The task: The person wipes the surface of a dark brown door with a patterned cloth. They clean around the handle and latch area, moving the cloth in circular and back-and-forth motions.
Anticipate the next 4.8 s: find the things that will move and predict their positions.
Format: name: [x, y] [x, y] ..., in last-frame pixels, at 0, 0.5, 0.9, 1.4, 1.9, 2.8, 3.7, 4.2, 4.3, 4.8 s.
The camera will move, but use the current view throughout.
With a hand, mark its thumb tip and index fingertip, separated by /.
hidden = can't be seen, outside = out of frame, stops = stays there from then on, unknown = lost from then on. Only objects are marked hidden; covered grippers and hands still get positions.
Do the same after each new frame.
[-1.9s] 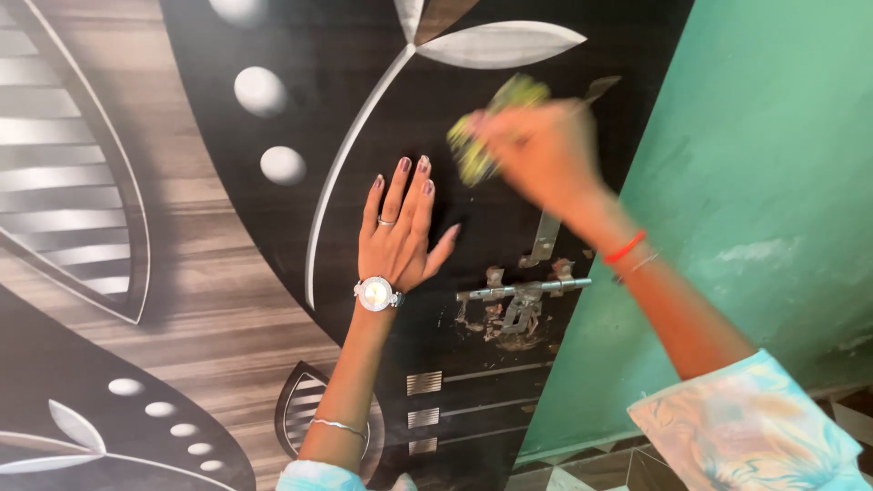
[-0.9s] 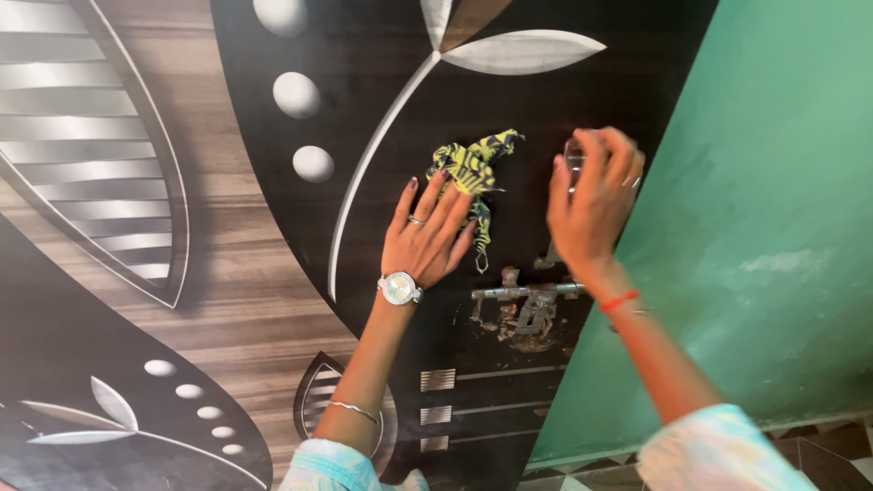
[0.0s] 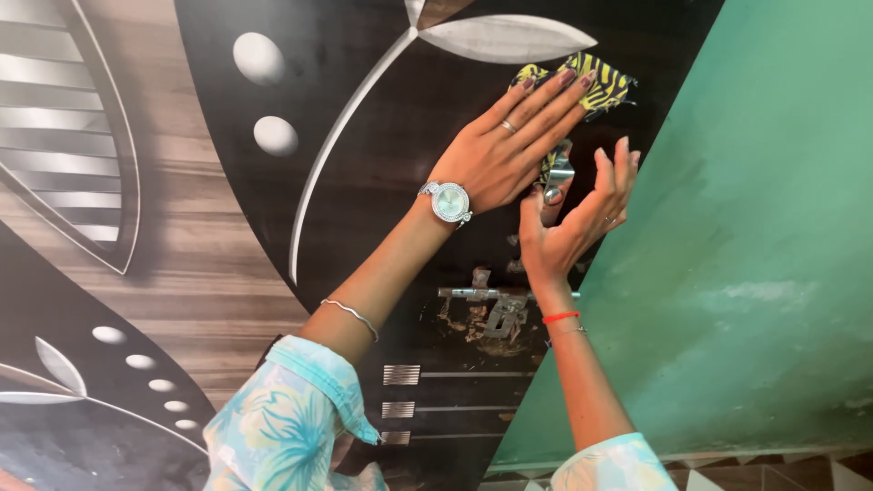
yellow and black patterned cloth: [584, 95] [584, 93] [581, 94] [573, 103] [450, 236] [495, 109] [426, 201] [547, 83] [558, 85] [507, 144]
left hand: [546, 157]/[582, 95] [541, 151]/[584, 96] [545, 163]/[583, 100] [547, 161]/[581, 102] [437, 275]/[459, 233] [528, 183]/[529, 103] [441, 257]/[457, 199] [550, 154]/[581, 88] [559, 148]/[593, 90] [497, 203]/[533, 152]
right hand: [539, 189]/[602, 152] [461, 223]/[440, 205] [378, 334]/[357, 320] [551, 166]/[588, 121] [554, 178]/[565, 118] [546, 185]/[554, 130] [547, 190]/[546, 142] [536, 200]/[594, 162] [532, 202]/[594, 170] [537, 206]/[575, 163]

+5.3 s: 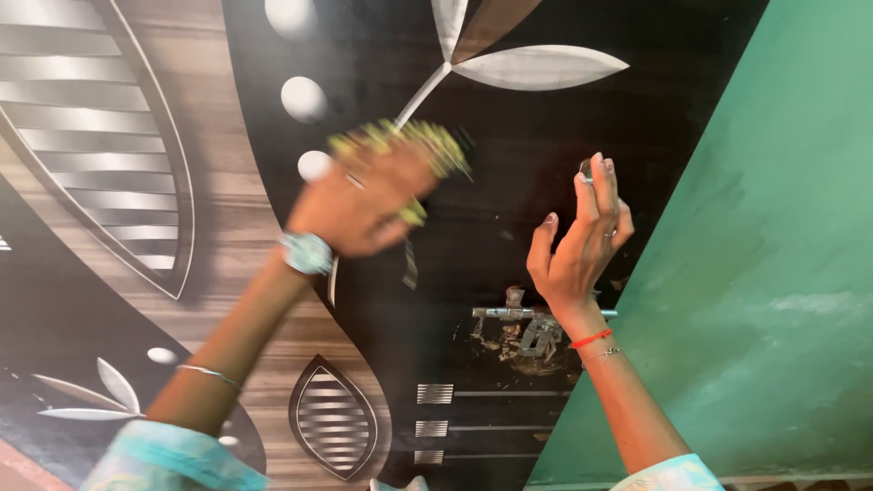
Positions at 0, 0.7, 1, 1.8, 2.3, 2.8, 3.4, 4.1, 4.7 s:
yellow and black patterned cloth: [402, 157] [366, 198] [316, 70] [319, 67] [392, 202] [449, 124] [393, 193] [595, 159] [566, 207]
left hand: [409, 219]/[430, 167] [386, 252]/[396, 201] [374, 120]/[334, 50] [334, 141]/[279, 84] [326, 140]/[277, 69] [337, 195]/[302, 133] [339, 199]/[278, 142] [334, 190]/[288, 138] [433, 204]/[393, 145]
right hand: [557, 211]/[580, 172] [534, 218]/[530, 184] [533, 218]/[526, 188] [316, 104]/[317, 43] [339, 216]/[323, 175] [415, 153]/[384, 85] [345, 244]/[306, 194] [560, 156]/[628, 104] [569, 187]/[576, 186]

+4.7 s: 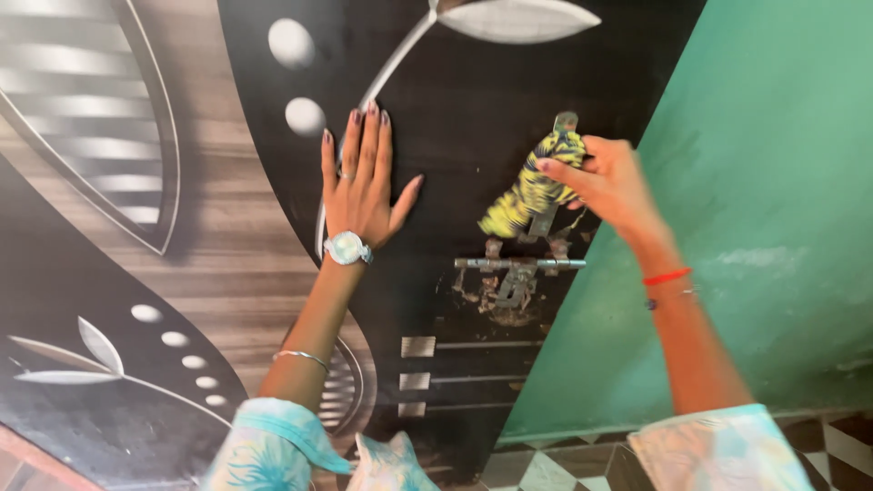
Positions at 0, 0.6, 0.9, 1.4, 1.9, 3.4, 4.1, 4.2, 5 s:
yellow and black patterned cloth: [542, 177] [534, 136] [482, 194] [483, 135] [466, 89] [511, 132] [506, 130] [491, 166] [473, 176]
left hand: [418, 175]/[380, 116] [418, 178]/[387, 125] [418, 179]/[388, 126] [413, 179]/[385, 126] [420, 187]/[391, 130] [512, 178]/[531, 140] [515, 198]/[537, 143] [486, 223]/[521, 183] [443, 225]/[486, 199]
right hand: [545, 158]/[551, 158] [516, 135]/[533, 109] [450, 211]/[458, 185] [494, 117]/[514, 141] [471, 52]/[486, 61] [550, 136]/[570, 129] [544, 153]/[562, 134] [542, 151]/[565, 131] [536, 147]/[552, 122]

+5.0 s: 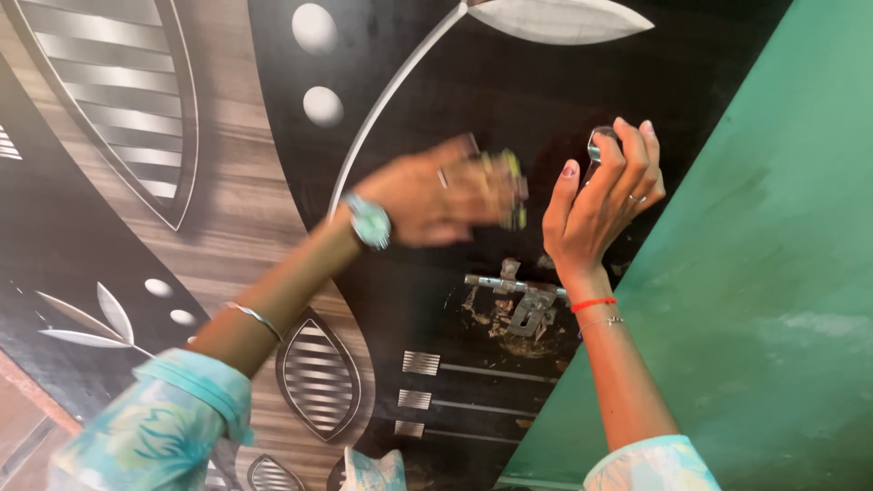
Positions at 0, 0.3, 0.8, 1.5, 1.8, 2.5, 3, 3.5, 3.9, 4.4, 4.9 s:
yellow and black patterned cloth: [498, 187] [403, 27] [371, 13] [326, 108] [392, 186] [473, 91] [469, 112] [509, 138] [420, 16] [366, 90] [539, 45]
left hand: [460, 237]/[510, 213] [440, 101]/[442, 41] [413, 79]/[382, 6] [371, 153]/[332, 99] [376, 222]/[405, 196] [462, 133]/[458, 68] [466, 155]/[453, 92] [418, 128]/[367, 71] [396, 166]/[352, 122] [380, 177]/[330, 125] [394, 161]/[372, 107]
right hand: [571, 161]/[593, 135] [583, 159]/[573, 139] [573, 158]/[552, 155] [577, 169]/[558, 166] [577, 168]/[558, 167] [533, 185]/[527, 168] [464, 125]/[463, 86] [477, 173]/[469, 138] [404, 83]/[398, 53] [375, 171]/[333, 126] [457, 127]/[515, 65]

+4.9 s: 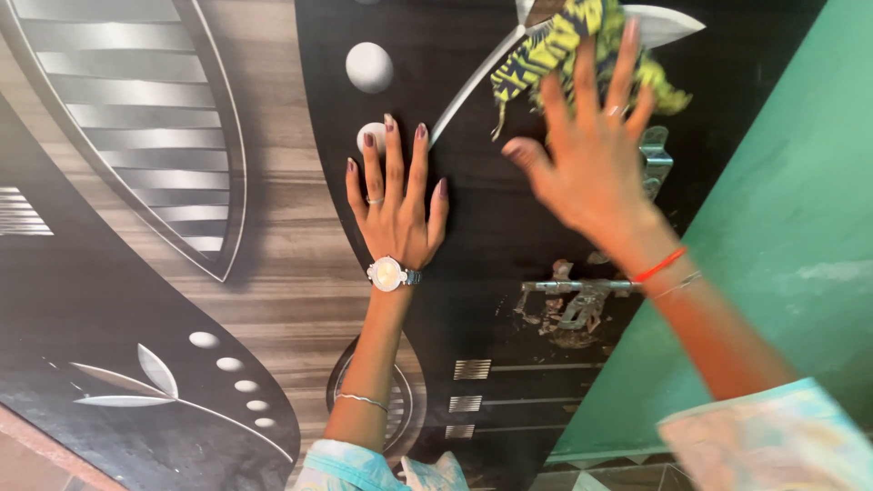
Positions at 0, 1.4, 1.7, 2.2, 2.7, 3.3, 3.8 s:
yellow and black patterned cloth: [580, 57] [649, 157] [625, 198] [593, 117] [572, 92] [499, 93] [466, 198]
right hand: [504, 142]/[552, 77] [638, 171]/[647, 166] [624, 210]/[645, 194] [614, 146]/[606, 133] [570, 120]/[585, 79] [495, 95]/[502, 90] [467, 213]/[454, 186]

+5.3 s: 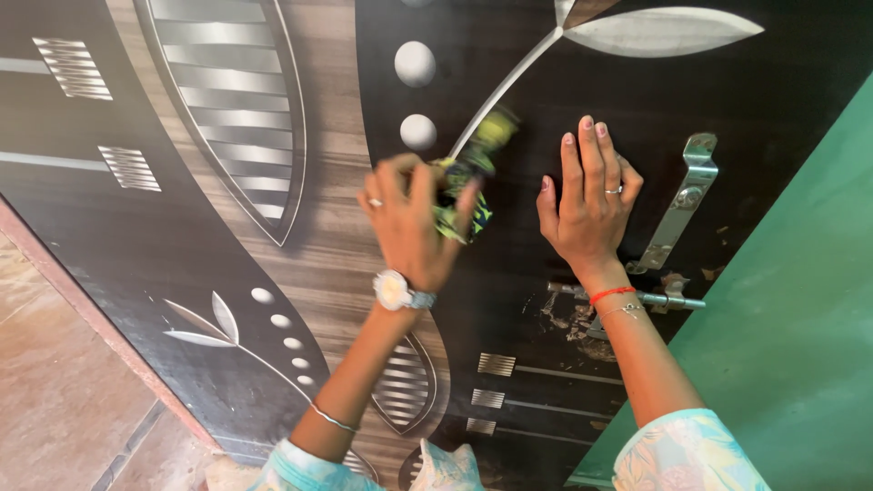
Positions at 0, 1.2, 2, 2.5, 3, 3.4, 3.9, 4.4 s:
yellow and black patterned cloth: [464, 184] [416, 169] [468, 223] [477, 111] [530, 84] [528, 206] [533, 87] [552, 166]
left hand: [472, 186]/[443, 177] [442, 167]/[423, 146] [492, 244]/[490, 233] [493, 132]/[493, 118] [538, 57]/[539, 28] [538, 236]/[551, 212] [543, 118]/[545, 86] [536, 184]/[548, 156]
right hand: [549, 175]/[568, 134] [545, 177]/[565, 137] [555, 179]/[568, 141] [558, 181]/[573, 150] [561, 186]/[590, 157] [558, 200]/[592, 163] [563, 195]/[593, 161] [540, 215]/[557, 197]

